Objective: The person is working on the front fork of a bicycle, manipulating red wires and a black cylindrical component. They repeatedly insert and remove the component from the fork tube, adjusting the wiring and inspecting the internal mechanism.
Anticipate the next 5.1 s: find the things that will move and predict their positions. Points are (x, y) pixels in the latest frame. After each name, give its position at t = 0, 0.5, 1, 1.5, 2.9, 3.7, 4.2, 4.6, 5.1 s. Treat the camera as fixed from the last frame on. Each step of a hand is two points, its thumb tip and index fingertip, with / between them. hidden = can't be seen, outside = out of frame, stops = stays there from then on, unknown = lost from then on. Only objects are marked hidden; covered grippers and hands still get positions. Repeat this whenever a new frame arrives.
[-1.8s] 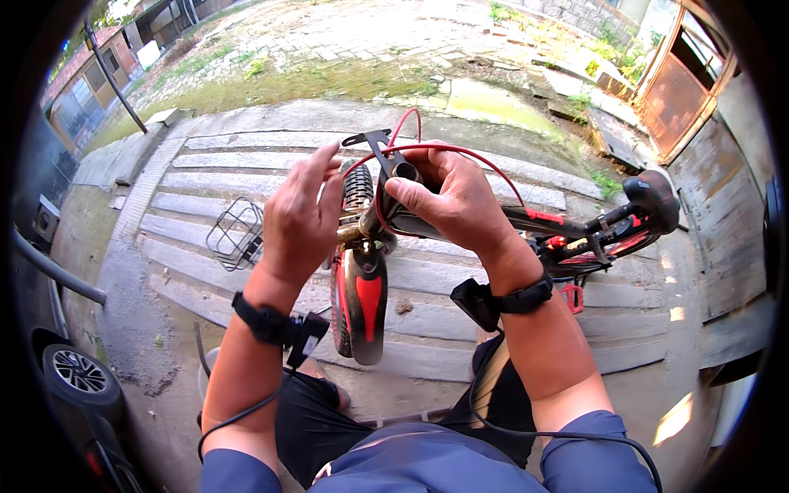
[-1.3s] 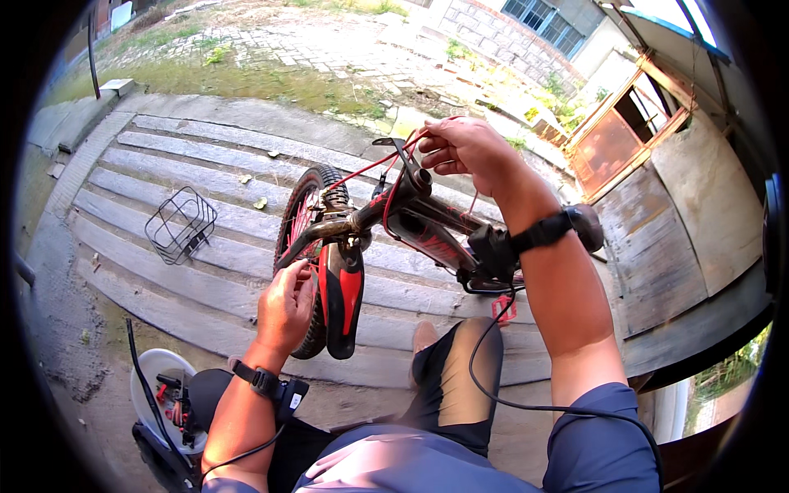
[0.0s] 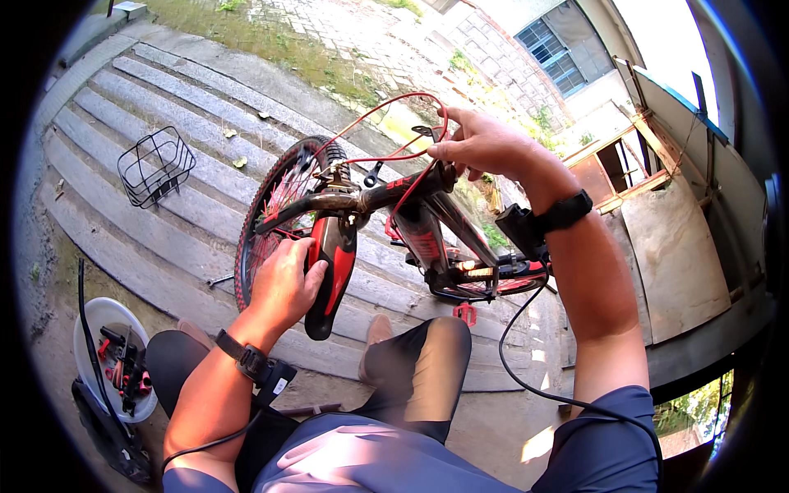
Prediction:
black and red bicycle: (413, 216) (407, 216) (408, 217) (409, 216) (408, 215) (391, 210) (384, 226) (399, 186) (405, 187)
front wheel with knobby tire: (286, 228) (282, 225) (282, 224) hidden (283, 223) (300, 197) (300, 203) (320, 182) (320, 182)
black metal bracket: (428, 136) (423, 134) (424, 134) (426, 135) (426, 138) (424, 166) (420, 173) (413, 172) (423, 155)
red brake cables: (407, 123) (399, 116) (396, 113) (397, 114) (403, 116) (436, 132) (437, 139) (434, 143) (435, 156)
left hand: (319, 264)/(310, 241) (340, 292)/(306, 230) (338, 293)/(304, 229) unknown
right hand: (429, 155)/(441, 117) (430, 149)/(422, 107) (431, 149)/(427, 127) (437, 145)/(415, 118) (426, 152)/(421, 121) (452, 167)/(434, 128) (456, 193)/(433, 151) (452, 202)/(434, 150) (443, 203)/(429, 154)

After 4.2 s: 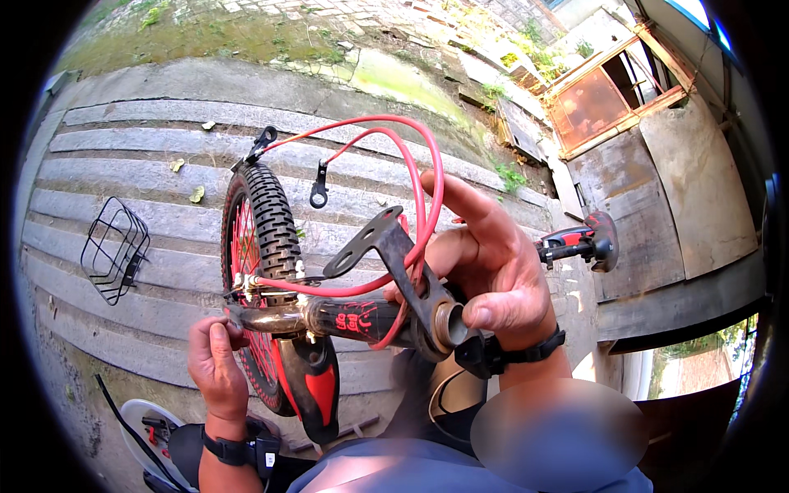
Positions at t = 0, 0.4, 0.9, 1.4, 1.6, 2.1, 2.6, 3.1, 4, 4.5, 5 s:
black and red bicycle: (364, 320) (359, 321) (371, 319) (364, 317) (360, 312) (361, 315) (362, 315) (368, 313) (362, 321) (345, 307) (336, 337)
front wheel with knobby tire: (259, 265) (261, 262) (261, 262) (261, 262) (261, 262) (261, 262) (261, 262) (261, 262) (266, 279) (263, 284) (220, 326)
black metal bracket: (397, 259) (380, 271) (387, 266) (378, 270) (384, 267) (383, 271) (393, 267) (407, 262) (412, 246) (397, 244) (327, 316)
red brake cables: (417, 173) (412, 182) (419, 208) (410, 206) (409, 208) (416, 225) (424, 226) (442, 225) (423, 229) (415, 226) (343, 281)
left hand: (214, 328)/(224, 322) (180, 302)/(179, 282) (380, 338)/(355, 229) (354, 279)/(375, 215) (354, 269)/(380, 213) (351, 270)/(379, 214) (367, 261)/(397, 205) (386, 246)/(408, 207) (263, 205)/(274, 209) (270, 224)/(266, 220) (213, 336)/(186, 297)
right hand: (467, 325)/(415, 177) (461, 340)/(417, 181) (446, 339)/(410, 187) (448, 340)/(409, 186) (449, 339)/(413, 183) (449, 340)/(409, 190) (445, 341)/(406, 191) (443, 340)/(413, 184) (446, 364)/(419, 168) (440, 360)/(419, 166) (428, 360)/(396, 205)

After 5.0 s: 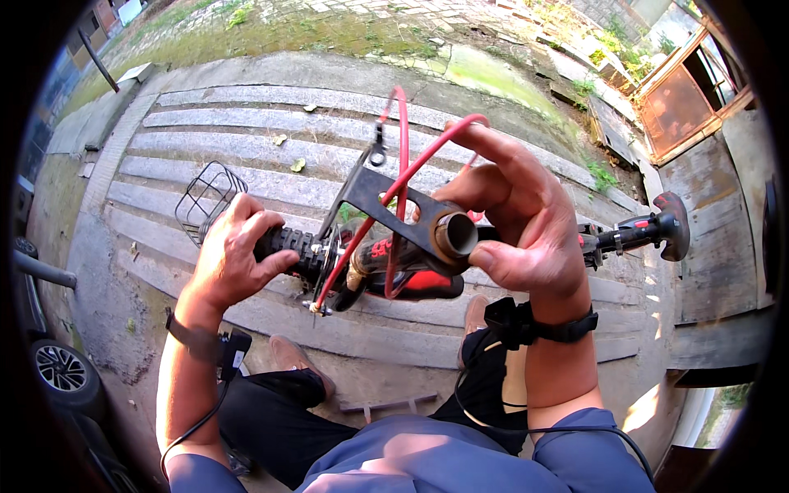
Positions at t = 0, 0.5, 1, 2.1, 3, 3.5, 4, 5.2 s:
black and red bicycle: (401, 255) (431, 270) (441, 270) (448, 282) (461, 283) (474, 281) (432, 273) (430, 263)
front wheel with knobby tire: (302, 253) (315, 283) (316, 287) (306, 295) stops
black metal bracket: (388, 203) (416, 246) (416, 252) (419, 266) (425, 266) (439, 259) (398, 219) (318, 209)
red brake cables: (404, 175) (434, 204) (444, 206) (446, 212) (450, 211) (446, 214) (379, 195) (350, 249)
left hand: (293, 259)/(277, 222) (336, 298)/(306, 262) (340, 291)/(305, 250) (445, 312)/(424, 217) (462, 299)/(430, 237) (467, 296)/(432, 227) (387, 245)/(378, 209) (299, 193)/(311, 207)
right hand: (469, 256)/(452, 128) (482, 291)/(468, 205) (481, 291)/(466, 217) (483, 292)/(465, 218) (488, 294)/(465, 214) (501, 298)/(468, 208) (495, 282)/(469, 204) (514, 251)/(478, 193)

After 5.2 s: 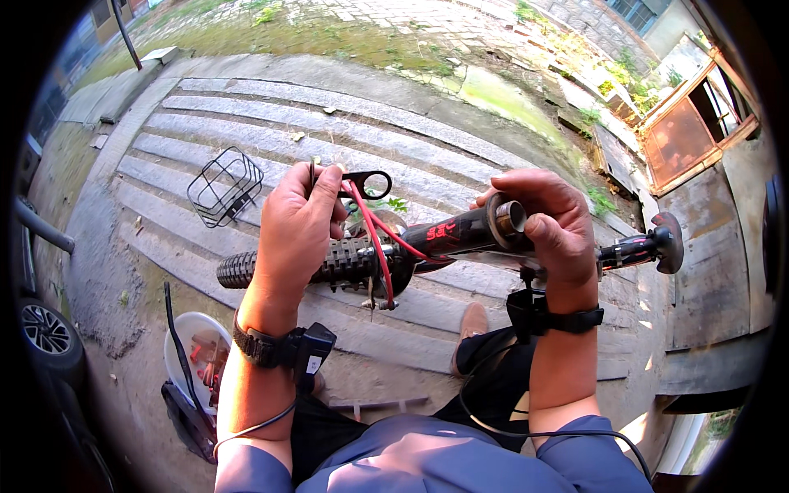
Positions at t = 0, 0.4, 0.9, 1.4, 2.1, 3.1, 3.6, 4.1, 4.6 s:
black metal bracket: (349, 184) (327, 205) (324, 221) (317, 224) (317, 225) (312, 227) (315, 227) (322, 229) (322, 229)
red brake cables: (374, 224) (364, 240) (361, 249) (361, 253) (361, 251) (352, 251) (355, 251) (361, 255) (361, 255)
left hand: (335, 165)/(342, 182) (322, 189)/(323, 183) (310, 204)/(301, 202) (307, 222)/(301, 209) (303, 221)/(302, 207) (315, 250)/(308, 227) (318, 244)/(307, 232) (278, 187)/(270, 190) (270, 186)/(265, 190)
right hand: (525, 223)/(494, 178) (530, 220)/(498, 177) (537, 214)/(504, 172) (538, 208)/(505, 167) (551, 206)/(511, 164) (558, 205)/(519, 161) (560, 204)/(520, 159) (565, 205)/(520, 162) (514, 271)/(495, 175)

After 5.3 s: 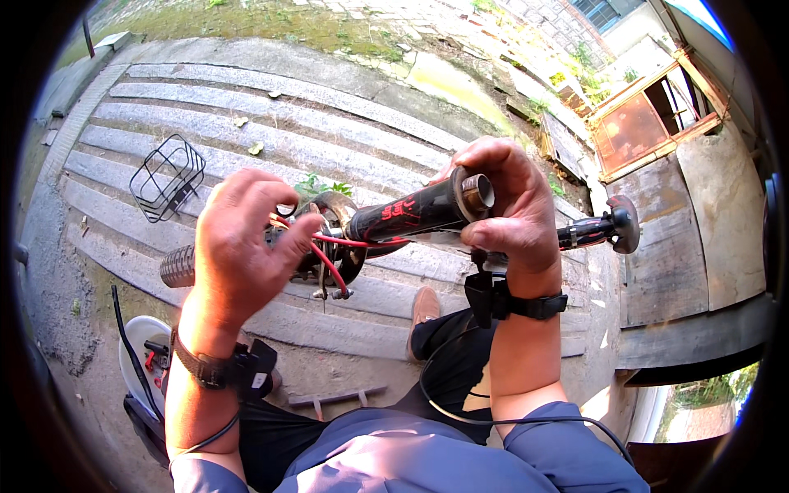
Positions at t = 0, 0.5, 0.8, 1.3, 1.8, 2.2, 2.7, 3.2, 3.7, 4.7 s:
black and red bicycle: (409, 214) (407, 214) (418, 210) (440, 217) (442, 219) (439, 222) (434, 224) (431, 223) stops
front wheel with knobby tire: (185, 265) (262, 253) (277, 246) (304, 244) (305, 242) (302, 246) (296, 248) (293, 247) stops
black metal bracket: (284, 210) (284, 210) (279, 203) (298, 191) (302, 188) (297, 191) (290, 193) stops
red brake cables: (320, 244) (320, 244) (328, 233) (342, 229) (335, 231) (328, 237) (313, 238) stops
left hand: (315, 221)/(287, 201) (236, 284)/(225, 227) (251, 265)/(242, 230) (284, 261)/(279, 222) (297, 255)/(278, 233) (292, 257)/(273, 235) (283, 262)/(267, 235) (278, 264)/(266, 233) (277, 265)/(268, 231) (273, 268)/(272, 224)
right hand: (462, 245)/(462, 155) (441, 247)/(449, 161) (438, 227)/(450, 171) (462, 239)/(476, 179) (475, 249)/(498, 174) (485, 263)/(491, 165) (479, 271)/(485, 175) (473, 251)/(482, 176) (472, 250)/(485, 176) (453, 256)/(483, 177)

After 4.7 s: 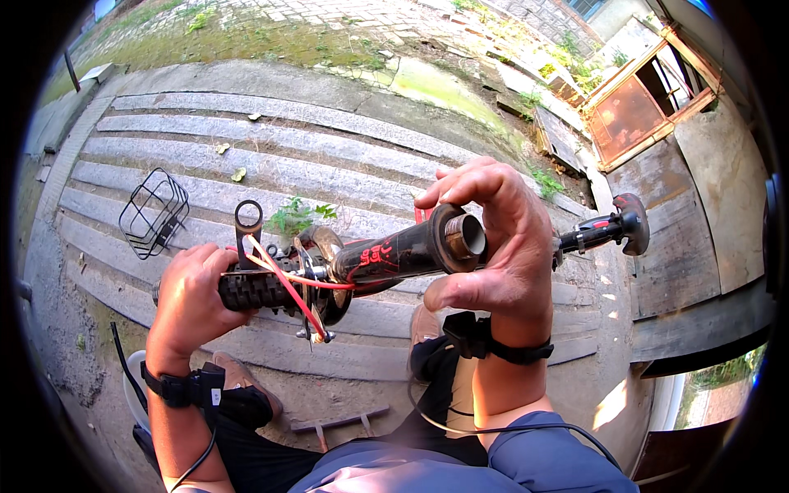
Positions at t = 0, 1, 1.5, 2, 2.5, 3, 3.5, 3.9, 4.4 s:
black and red bicycle: (392, 255) (392, 255) (392, 254) (392, 255) (426, 255) (445, 256) stops
front wheel with knobby tire: (254, 290) (252, 289) (252, 289) (251, 289) (288, 290) (311, 282) stops
black metal bracket: (249, 233) (249, 233) (249, 233) (249, 233) (271, 235) (300, 225) (295, 224) stops
red brake cables: (281, 276) (281, 276) (281, 276) (281, 276) (316, 276) (334, 270) (337, 270) (343, 272) (344, 274)
left hand: (247, 309)/(239, 265) (244, 309)/(232, 270) (244, 309)/(231, 270) (243, 308)/(232, 269) (284, 308)/(263, 280) (308, 297)/(288, 269) (303, 296)/(292, 263) (300, 298)/(288, 265) (299, 302)/(288, 264)
right hand: (410, 305)/(445, 203) (419, 310)/(443, 193) (414, 308)/(448, 190) (414, 283)/(445, 197) (462, 290)/(482, 199) (505, 310)/(512, 170) (505, 289)/(523, 186) (487, 282)/(528, 190) (493, 296)/(518, 185)

